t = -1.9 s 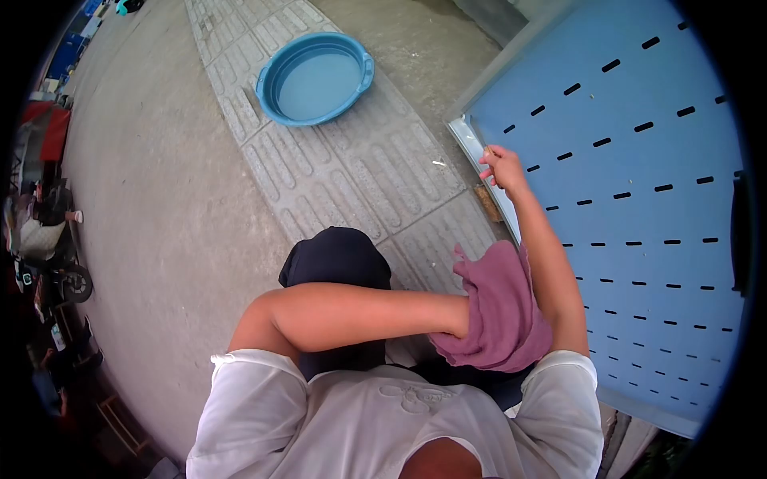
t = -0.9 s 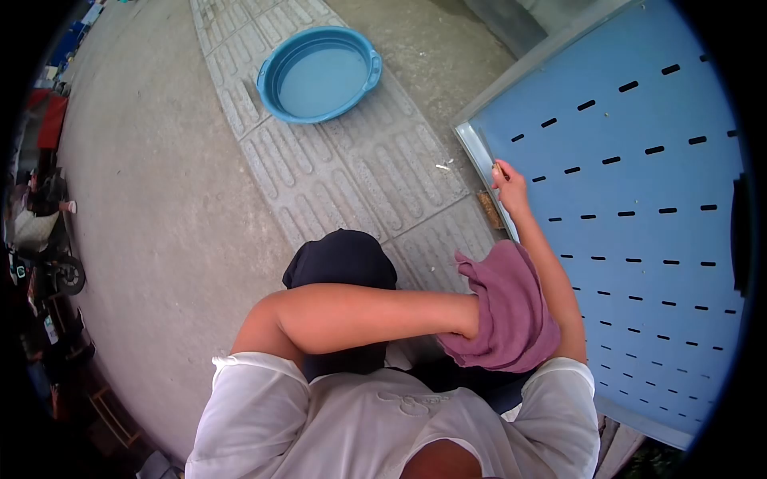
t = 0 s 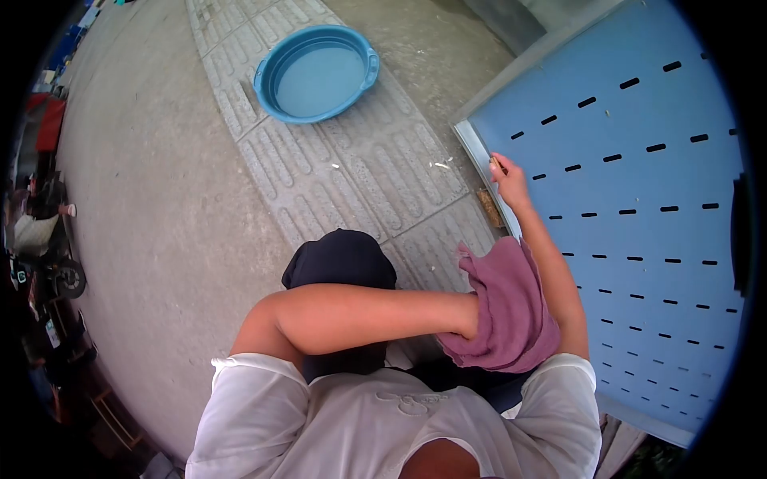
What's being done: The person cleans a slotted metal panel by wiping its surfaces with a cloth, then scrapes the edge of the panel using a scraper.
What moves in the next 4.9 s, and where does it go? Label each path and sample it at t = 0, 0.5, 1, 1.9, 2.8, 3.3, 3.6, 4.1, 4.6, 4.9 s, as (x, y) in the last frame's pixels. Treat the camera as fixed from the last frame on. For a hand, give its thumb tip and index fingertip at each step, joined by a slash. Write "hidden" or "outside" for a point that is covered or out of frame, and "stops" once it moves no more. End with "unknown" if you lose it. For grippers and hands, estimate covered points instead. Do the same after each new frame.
mauve cloth: hidden hidden (514, 310) (509, 309) (505, 301) (495, 311) (495, 309) (497, 308) stops
wooden-handled scraper: (495, 162) (482, 158) (482, 136) (478, 146) (501, 155) (497, 143) (500, 135) (484, 131) (500, 139) (521, 162)
right hand: (490, 167)/(490, 156) (486, 172)/(483, 156) (486, 144)/(489, 145) (492, 154)/(489, 149) (517, 158)/(515, 138) (516, 135)/(517, 123) (502, 133)/(507, 122) (487, 123)/(490, 123) (503, 133)/(505, 133) (523, 156)/(525, 157)

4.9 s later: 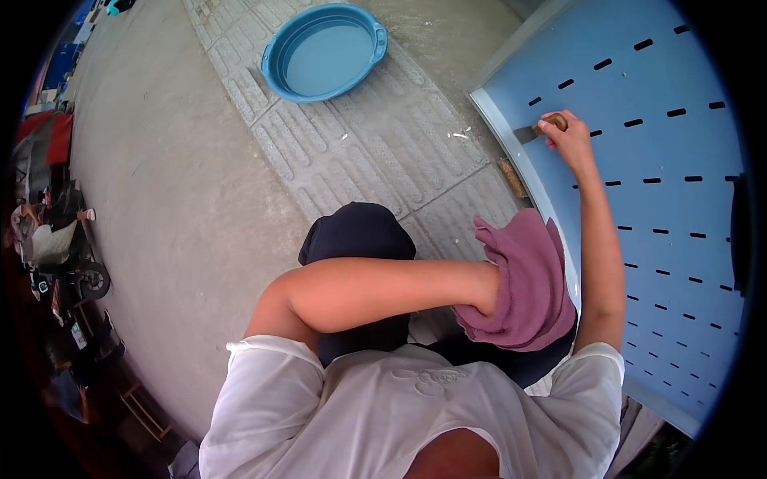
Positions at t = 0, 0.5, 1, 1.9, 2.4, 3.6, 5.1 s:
mauve cloth: (526, 285) (528, 292) (558, 212) (571, 225) (564, 229) (567, 243) (551, 238)
wooden-handled scraper: (541, 128) (551, 170) (583, 245) (586, 324) (581, 315) (577, 314) (569, 340)
left hand: (516, 329)/(528, 321) (518, 330)/(528, 322) (596, 230)/(600, 213) (580, 181)/(607, 188) (579, 190)/(600, 191) (594, 225)/(601, 220) (571, 215)/(581, 218)
right hand: (542, 121)/(544, 122) (553, 169)/(556, 165) (588, 250)/(589, 245) (583, 341)/(591, 328) (570, 329)/(581, 317) (574, 315)/(577, 312) (569, 346)/(569, 341)

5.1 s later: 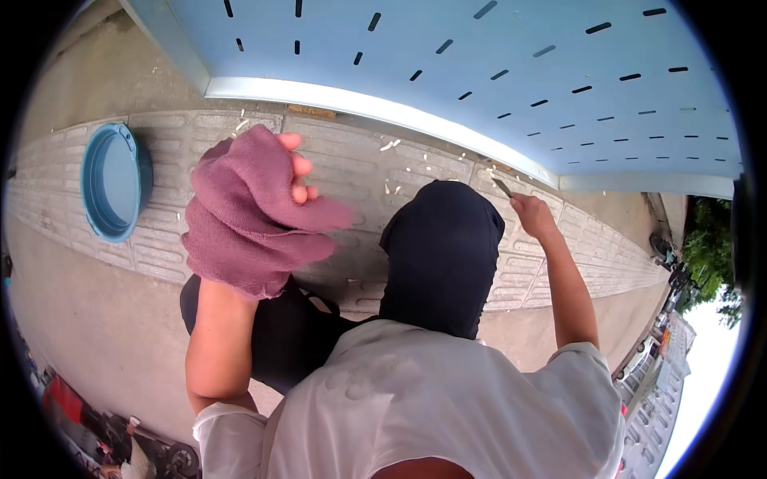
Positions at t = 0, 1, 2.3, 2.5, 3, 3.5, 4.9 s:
mauve cloth: (254, 213) (283, 212) (330, 199) (321, 210) (312, 206) (330, 211) (339, 186)
wooden-handled scraper: (509, 194) (517, 168) (545, 186) (551, 180) (551, 188) (551, 181) (559, 192)
left hand: (253, 162)/(287, 136) (287, 161)/(327, 138) (330, 144)/(362, 136) (311, 159)/(353, 144) (304, 158)/(338, 144) (318, 168)/(361, 155) (337, 146)/(364, 141)
right hand: (512, 201)/(511, 195) (515, 172)/(515, 169) (545, 189)/(546, 192) (553, 184)/(556, 188) (550, 191)/(552, 194) (550, 189)/(552, 195) (558, 197)/(560, 194)

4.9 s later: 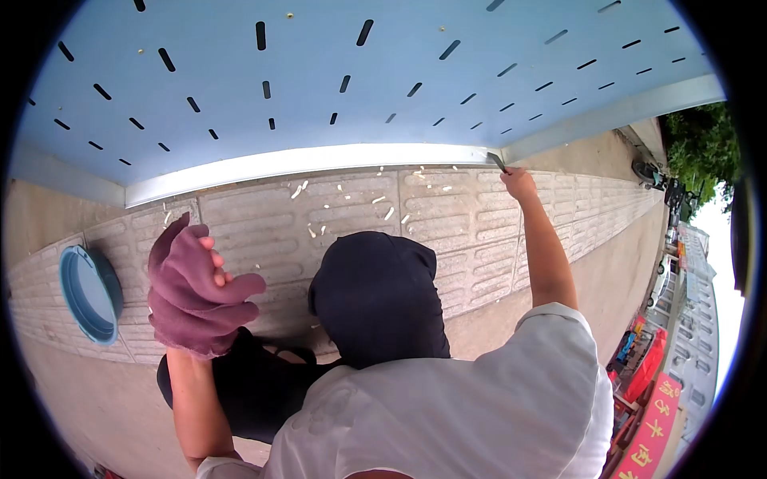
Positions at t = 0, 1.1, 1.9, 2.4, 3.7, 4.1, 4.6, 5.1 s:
mauve cloth: (194, 291) (197, 284) (200, 289) (198, 289) (166, 334) (157, 332) (161, 328) (164, 329)
wooden-handled scraper: (502, 168) (511, 164) (496, 154) (449, 162) (354, 142) (376, 154) (397, 162) (407, 146)
left hand: (180, 257)/(204, 239) (185, 249)/(205, 235) (188, 258)/(211, 240) (196, 259)/(211, 239) (180, 305)/(185, 278) (172, 310)/(179, 278) (176, 302)/(183, 272) (182, 303)/(187, 271)
right hand: (503, 174)/(505, 168) (511, 160)/(517, 164) (503, 157)/(504, 164) (461, 164)/(469, 171) (368, 142)/(374, 143) (385, 148)/(388, 144) (405, 151)/(410, 150) (419, 140)/(417, 139)

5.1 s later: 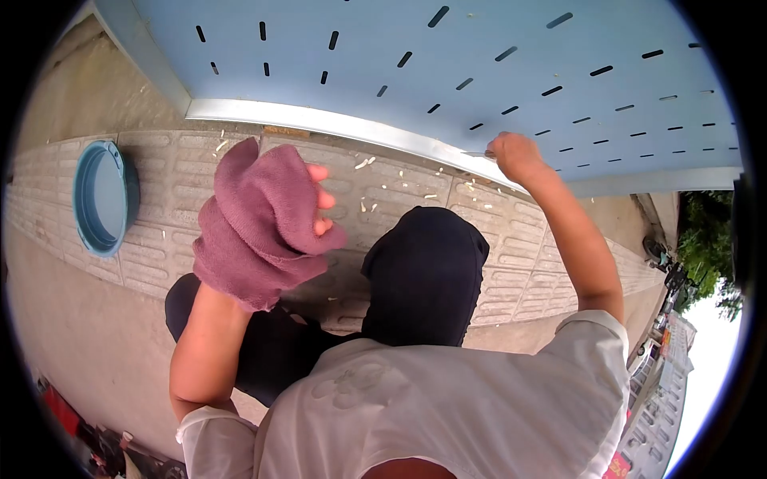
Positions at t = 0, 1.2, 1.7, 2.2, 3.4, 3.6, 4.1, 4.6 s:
mauve cloth: (259, 225) (273, 217) (279, 220) (284, 214) (196, 253) (179, 251) (161, 274) (182, 267)
wooden-handled scraper: (485, 154) (504, 164) (533, 187) (515, 177) (466, 164) (464, 164) stops
left hand: (307, 199)/(319, 172) (323, 194)/(326, 167) (340, 215)/(331, 173) (344, 201)/(335, 170) (221, 226)/(250, 197) (196, 215)/(229, 196) (177, 250)/(203, 220) (211, 246)/(237, 221)
right hand: (497, 152)/(494, 151) (515, 169)/(513, 168) (543, 183)/(542, 182) (531, 186)/(524, 174) (462, 164)/(465, 162) (460, 162)/(465, 165) (459, 163)/(465, 170) (453, 163)/(458, 169)

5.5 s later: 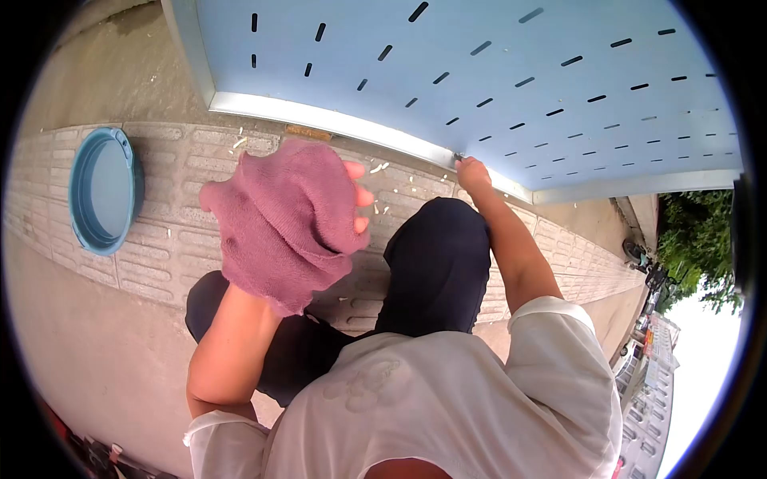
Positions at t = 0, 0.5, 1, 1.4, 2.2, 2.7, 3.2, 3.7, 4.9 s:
mauve cloth: (289, 223) (294, 222) (311, 231) (311, 232) (312, 230) (324, 214) (319, 208) (310, 242) (318, 214)
wooden-handled scraper: (460, 160) (459, 165) (458, 159) (486, 180) (487, 181) (489, 172) (487, 179) stops
left hand: (316, 181)/(347, 170) (343, 193)/(352, 170) (361, 209)/(370, 181) (370, 220)/(368, 187) (367, 216)/(364, 190) (371, 196)/(375, 181) (378, 208)/(377, 178) (368, 217)/(374, 194) (373, 199)/(377, 179)
right hand: (459, 166)/(468, 170) (457, 167)/(463, 168) (455, 163)/(461, 162) (484, 184)/(487, 191) (488, 184)/(491, 189) (485, 174)/(490, 180) (485, 180)/(492, 186) (483, 179)/(491, 183) (487, 184)/(490, 185)

